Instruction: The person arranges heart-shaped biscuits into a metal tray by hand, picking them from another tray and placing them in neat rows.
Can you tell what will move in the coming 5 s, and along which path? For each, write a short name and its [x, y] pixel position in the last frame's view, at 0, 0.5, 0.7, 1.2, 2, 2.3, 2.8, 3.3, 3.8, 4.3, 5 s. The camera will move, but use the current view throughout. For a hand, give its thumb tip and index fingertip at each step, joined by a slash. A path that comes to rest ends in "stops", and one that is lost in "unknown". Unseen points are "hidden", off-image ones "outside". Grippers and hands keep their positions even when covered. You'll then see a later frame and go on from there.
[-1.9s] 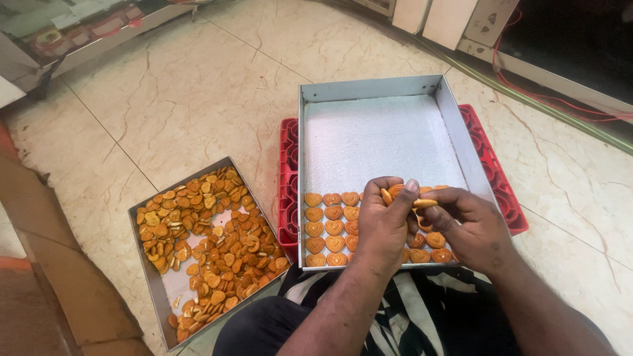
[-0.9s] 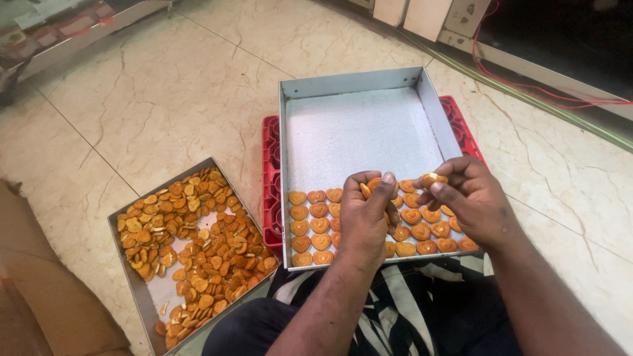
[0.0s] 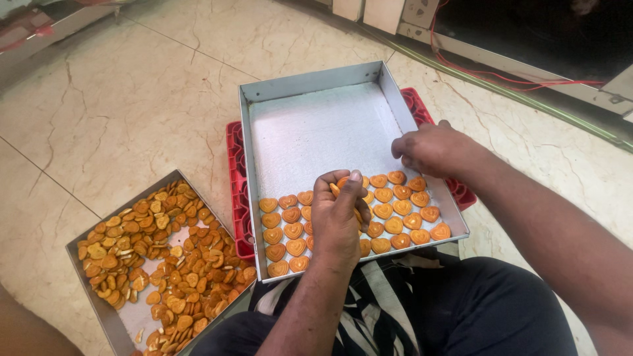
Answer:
heart-shaped biscuit: [416, 155] [405, 161] [403, 165] [407, 169] [409, 173] stops
heart-shaped biscuit: hidden hidden hidden hidden hidden hidden [276, 119] [279, 175] [274, 191] stops
handful of heart-shaped biscuits: [342, 188] [340, 187] [339, 187] [340, 186] [340, 189] [292, 175] [221, 191] [230, 191] [231, 190] [230, 185] [239, 186]
left hand: [357, 173]/[350, 175] [356, 173]/[349, 175] [355, 173]/[348, 174] [356, 173]/[348, 173] [341, 171]/[342, 170] [280, 160]/[296, 166] [187, 163]/[204, 170] [191, 171]/[210, 174] [189, 172]/[211, 172] [177, 179]/[218, 157] [212, 160]/[222, 163]
right hand: [401, 161]/[398, 155] [412, 158]/[397, 157] [405, 165]/[400, 159] [412, 170]/[410, 165] [388, 172]/[386, 149] [305, 199]/[300, 166] [276, 124]/[277, 123] [279, 176]/[279, 157] [276, 191]/[274, 185] [274, 189]/[272, 177] [283, 138]/[280, 133]

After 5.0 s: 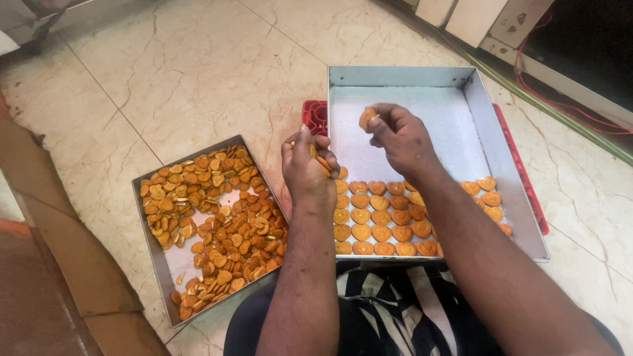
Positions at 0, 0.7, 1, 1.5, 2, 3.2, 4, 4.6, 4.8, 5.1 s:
heart-shaped biscuit: [368, 120] [354, 172] stops
heart-shaped biscuit: hidden hidden hidden [305, 144] [360, 139] [376, 174] stops
left hand: [302, 128]/[307, 134] [305, 127]/[307, 132] [298, 124]/[308, 129] [290, 140]/[311, 116] [355, 128]/[354, 128] [353, 128]/[351, 129] [353, 129]/[350, 130] [317, 123]/[341, 128] [297, 134]/[332, 121] [331, 132]/[338, 120]
right hand: [369, 121]/[365, 116] [360, 170]/[358, 164] [360, 171]/[357, 166] [360, 171]/[357, 166] [370, 132]/[357, 130] [374, 166]/[378, 168] [374, 171]/[378, 168] [378, 164]/[379, 156] [364, 150]/[363, 138] [353, 164]/[347, 154]

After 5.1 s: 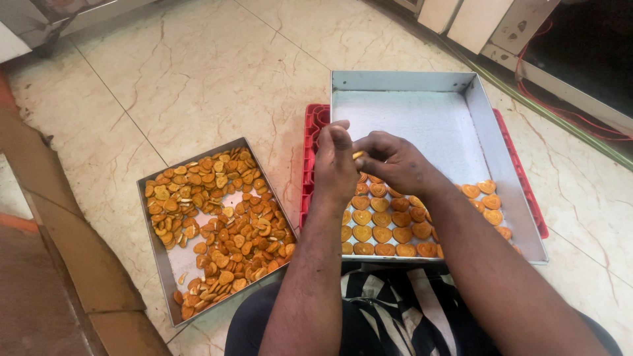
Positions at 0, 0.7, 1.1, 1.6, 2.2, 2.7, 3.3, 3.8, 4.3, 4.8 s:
heart-shaped biscuit: [358, 155] [394, 169] [392, 172] [392, 174] hidden hidden [395, 174] stops
heart-shaped biscuit: hidden hidden hidden hidden hidden hidden [402, 130] [403, 134] [419, 151] [419, 153]
left hand: [334, 132]/[341, 122] [324, 121]/[339, 128] [325, 120]/[343, 127] [323, 120]/[343, 126] [331, 128]/[353, 129] [374, 133]/[358, 129] [390, 149]/[364, 133] [393, 149]/[364, 134] [385, 147]/[364, 156] [382, 144]/[362, 150]
right hand: [355, 165]/[350, 155] [392, 164]/[393, 157] [392, 172]/[392, 168] [394, 172]/[392, 170] [352, 187]/[351, 165] [366, 172]/[364, 162] [404, 135]/[405, 125] [405, 133]/[408, 120] [416, 152]/[423, 149] [426, 153]/[422, 140]

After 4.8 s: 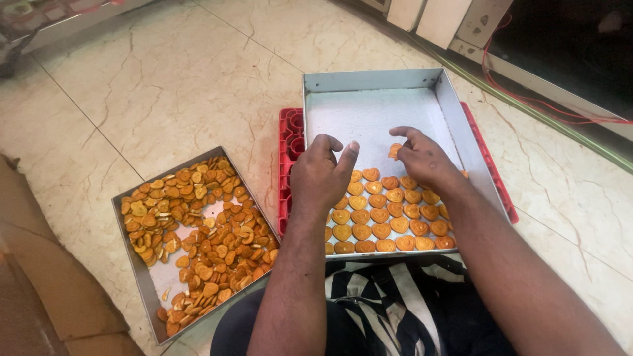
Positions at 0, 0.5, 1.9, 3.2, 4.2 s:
heart-shaped biscuit: [395, 151] [387, 166] hidden [385, 171] [385, 171]
heart-shaped biscuit: hidden hidden [342, 161] [406, 167] [402, 171]
heart-shaped biscuit: hidden hidden [335, 176] hidden [352, 176]
left hand: [355, 145]/[337, 152] [355, 143]/[338, 152] [288, 135]/[326, 134] [369, 143]/[364, 145] [304, 137]/[343, 128]
right hand: [401, 151]/[397, 139] [385, 165]/[391, 159] [348, 173]/[346, 155] [408, 166]/[409, 160] [360, 176]/[358, 169]

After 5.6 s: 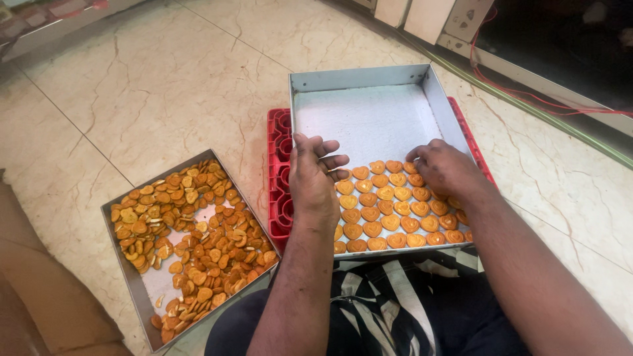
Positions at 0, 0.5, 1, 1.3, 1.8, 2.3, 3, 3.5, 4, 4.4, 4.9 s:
heart-shaped biscuit: hidden hidden hidden hidden hidden [417, 172] [428, 157] [424, 173] [423, 176] stops
heart-shaped biscuit: hidden hidden hidden hidden hidden hidden hidden hidden [383, 205] [387, 205] [408, 191]
handful of heart-shaped biscuits: hidden hidden hidden [173, 242] [164, 229] [401, 198] [374, 198] [384, 200] [377, 196] [379, 195] [393, 198]
left hand: [296, 135]/[320, 139] [204, 233]/[173, 227] [221, 256]/[200, 249] [179, 235]/[169, 244] [153, 208]/[153, 214] [405, 161]/[411, 149] [371, 162]/[367, 165] [378, 165]/[377, 169] [356, 163]/[372, 169] [351, 163]/[374, 169] [392, 176]/[387, 180]
right hand: [416, 162]/[411, 159] [371, 246]/[368, 228] [346, 267]/[353, 254] [342, 271]/[350, 259] [344, 273]/[357, 260] [428, 204]/[433, 191] [434, 159]/[429, 157] [429, 172]/[425, 167] [429, 176]/[426, 169] [418, 227]/[412, 199] [401, 223]/[405, 201]

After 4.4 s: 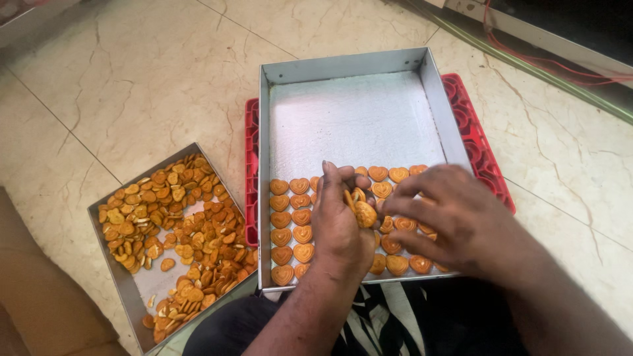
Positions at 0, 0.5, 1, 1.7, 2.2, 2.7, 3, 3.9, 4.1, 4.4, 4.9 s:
heart-shaped biscuit: [364, 214] [390, 196] [414, 180] [436, 164] [434, 166] [436, 171] stops
heart-shaped biscuit: hidden hidden hidden hidden [371, 205] [369, 197] [343, 188] [276, 165] [275, 172] [274, 177] [268, 180]
handful of heart-shaped biscuits: [355, 202] [373, 203] [378, 210] [379, 209] [368, 207] [367, 201] [355, 192] [216, 173] [222, 170] [231, 167] [240, 162]
left hand: [322, 166]/[350, 171] [371, 180]/[368, 182] [379, 177]/[375, 183] [381, 179]/[378, 183] [358, 171]/[368, 180] [340, 165]/[361, 171] [333, 163]/[353, 165] [171, 154]/[199, 154] [178, 152]/[207, 154] [186, 154]/[212, 149] [192, 151]/[223, 142]
right hand: [395, 242]/[389, 210] [378, 235]/[382, 211] [422, 184]/[415, 177] [440, 159]/[437, 159] [435, 164]/[435, 160] [389, 208]/[388, 179] [359, 210]/[364, 188] [278, 161]/[290, 155] [276, 168]/[285, 163] [277, 173]/[282, 168] [269, 152]/[273, 135]

